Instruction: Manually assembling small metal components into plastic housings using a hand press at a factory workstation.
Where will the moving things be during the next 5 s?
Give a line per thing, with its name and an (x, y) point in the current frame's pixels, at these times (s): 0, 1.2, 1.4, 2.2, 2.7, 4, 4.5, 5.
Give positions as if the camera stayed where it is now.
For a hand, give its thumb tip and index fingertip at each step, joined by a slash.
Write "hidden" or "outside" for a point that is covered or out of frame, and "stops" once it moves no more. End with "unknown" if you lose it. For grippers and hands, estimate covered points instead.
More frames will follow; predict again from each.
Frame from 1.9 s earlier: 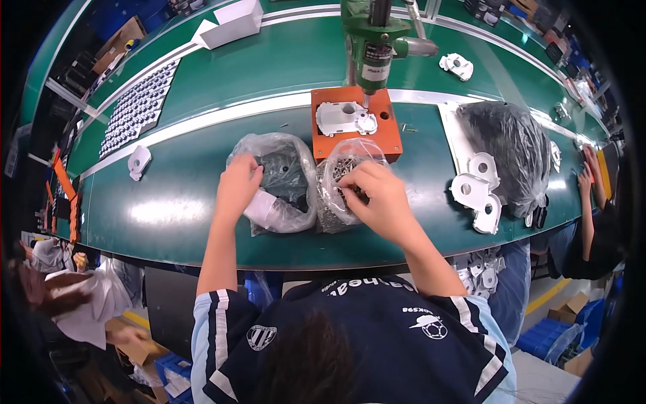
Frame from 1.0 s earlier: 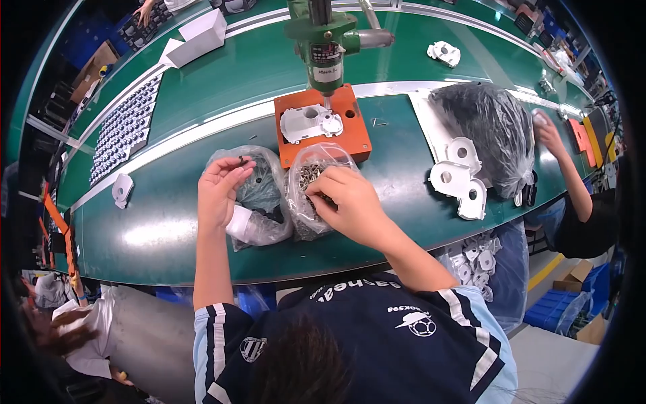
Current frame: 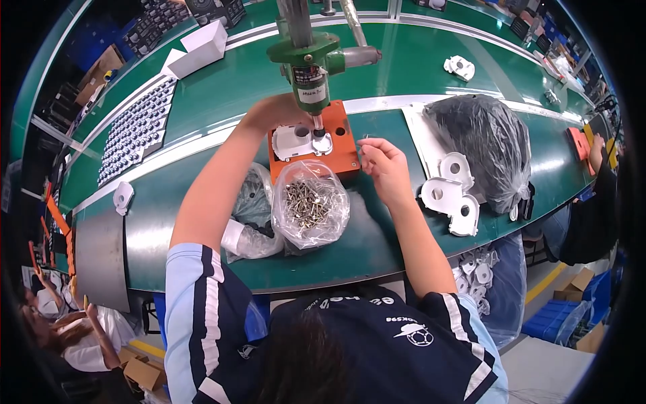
metal press lever with red knob: (353, 20) (353, 20) (353, 20) (353, 20) (353, 20) outside (394, 100) (393, 100)
small metal pin: (365, 138) (326, 128) (324, 129) hidden hidden hidden hidden hidden
left hand: (313, 129)/(315, 122) (294, 154)/(291, 148) (292, 154)/(291, 146) (297, 153)/(294, 146) (300, 153)/(297, 143) (301, 157)/(301, 140) (291, 156)/(288, 147) (294, 148)/(280, 128)
right hand: (366, 147)/(360, 142) (328, 124)/(328, 122) (325, 125)/(323, 122) (330, 124)/(329, 114) (335, 131)/(341, 123) unknown

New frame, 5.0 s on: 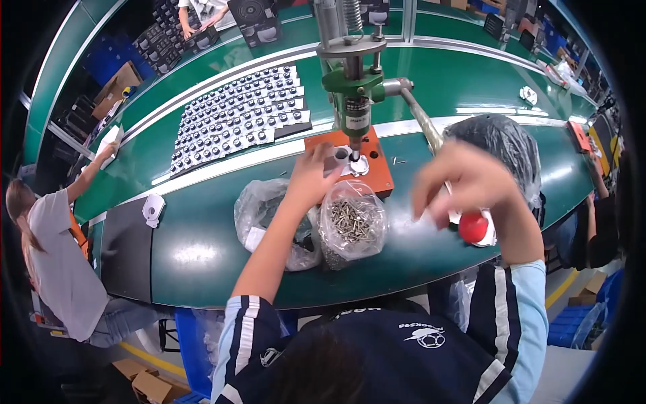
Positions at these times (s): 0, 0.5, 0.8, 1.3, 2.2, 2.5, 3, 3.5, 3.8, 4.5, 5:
white plastic housing: (346, 162) (335, 163) (262, 212) (233, 234) (96, 228) (126, 191) (172, 180) stops
white plastic housing: (153, 210) (153, 210) (153, 210) (153, 210) (153, 210) (153, 210) (164, 205) (195, 280) (267, 262) (290, 274) (250, 253)
white plastic cover with round hole: (473, 212) (473, 212) (473, 212) (473, 212) (473, 212) (473, 212) (466, 226) (472, 217) (355, 256) (367, 244) (334, 241)
metal press lever with red knob: (428, 131) (343, 40) stops
small black disc: (354, 158) (299, 177) (260, 192) (211, 227) (146, 189) hidden hidden hidden hidden hidden hidden
left hand: (339, 167)/(328, 148) (332, 165)/(332, 138) (267, 211)/(262, 184) (226, 243)/(208, 219) (162, 197)/(157, 194) (165, 172)/(158, 168) (161, 198)/(154, 199) (188, 252)/(193, 246) (248, 282)/(242, 273) (274, 323)/(231, 289) (245, 293)/(247, 275)
right hand: (438, 201)/(427, 197) (437, 40)/(423, 34) (422, 168)/(417, 168) (399, 186)/(396, 185) (370, 188)/(368, 186) (376, 192)/(374, 191) (450, 246)/(468, 219) (453, 245)/(451, 230) (328, 273)/(318, 267) (319, 265)/(314, 270) (282, 296)/(283, 285)

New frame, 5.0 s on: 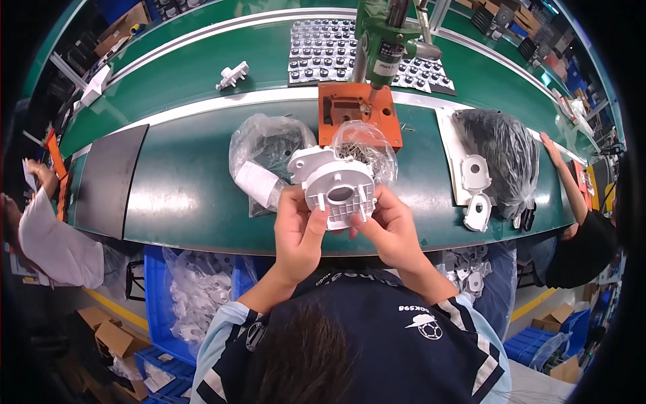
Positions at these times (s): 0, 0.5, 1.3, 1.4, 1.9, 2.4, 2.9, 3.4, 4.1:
white plastic housing: (315, 167) (322, 89) (334, 108) stops
white plastic cover with round hole: (340, 194) (324, 98) hidden hidden hidden hidden hidden hidden hidden
small black disc: hidden hidden hidden hidden hidden hidden (288, 119) (347, 84) (354, 102)
left hand: (319, 207)/(316, 188) (303, 111)/(302, 99) (310, 120)/(312, 106) (304, 127)/(305, 114) (284, 187)/(284, 176) (286, 179)/(280, 172) (289, 109)/(282, 112) (343, 77)/(343, 79) (349, 86)/(346, 84)
right hand: (357, 212)/(353, 203) (327, 174)/(326, 159) (324, 171)/(322, 165) (324, 171)/(322, 163) (331, 157)/(329, 146) (407, 119)/(403, 115) (411, 120)/(407, 123) (401, 125)/(396, 127) (404, 129)/(396, 125)

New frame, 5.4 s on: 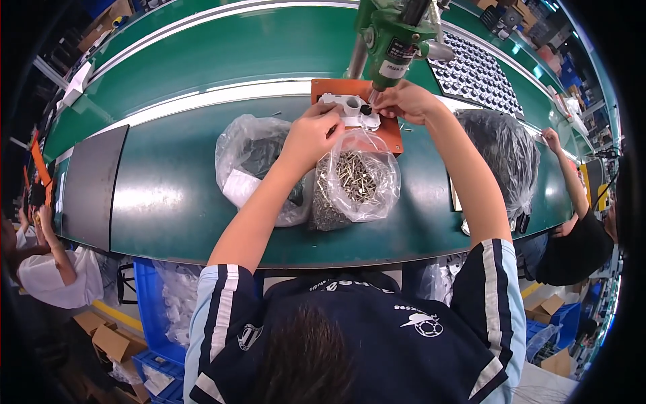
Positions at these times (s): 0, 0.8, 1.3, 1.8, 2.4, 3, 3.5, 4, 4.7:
white plastic housing: (350, 111) (351, 111) (402, 109) (346, 111) (364, 111) (349, 106) (329, 101) (238, 61) (262, 50)
metal press lever with red knob: (437, 20) (482, 35) (501, 43) (459, 93) (452, 18) (445, 11) stops
clear plastic bag of black discs: (257, 165) (257, 165) (257, 165) (257, 165) (257, 165) (257, 165) (257, 165) (257, 165) (263, 188)
left hand: (341, 124)/(336, 123) (345, 126)/(339, 121) (382, 157)/(385, 145) (341, 126)/(338, 120) (361, 114)/(360, 85) (348, 109)/(347, 90) (324, 93)/(324, 80) (236, 55)/(223, 49) (264, 189)/(245, 152)

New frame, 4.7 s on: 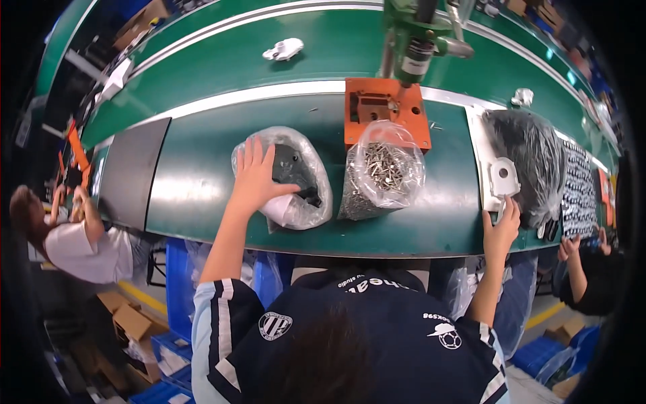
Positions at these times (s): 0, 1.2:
clear plastic bag of black discs: (287, 178) (316, 182)
left hand: (288, 179)/(271, 144) (290, 200)/(285, 178)
right hand: (491, 212)/(510, 196) (389, 215)/(381, 207)

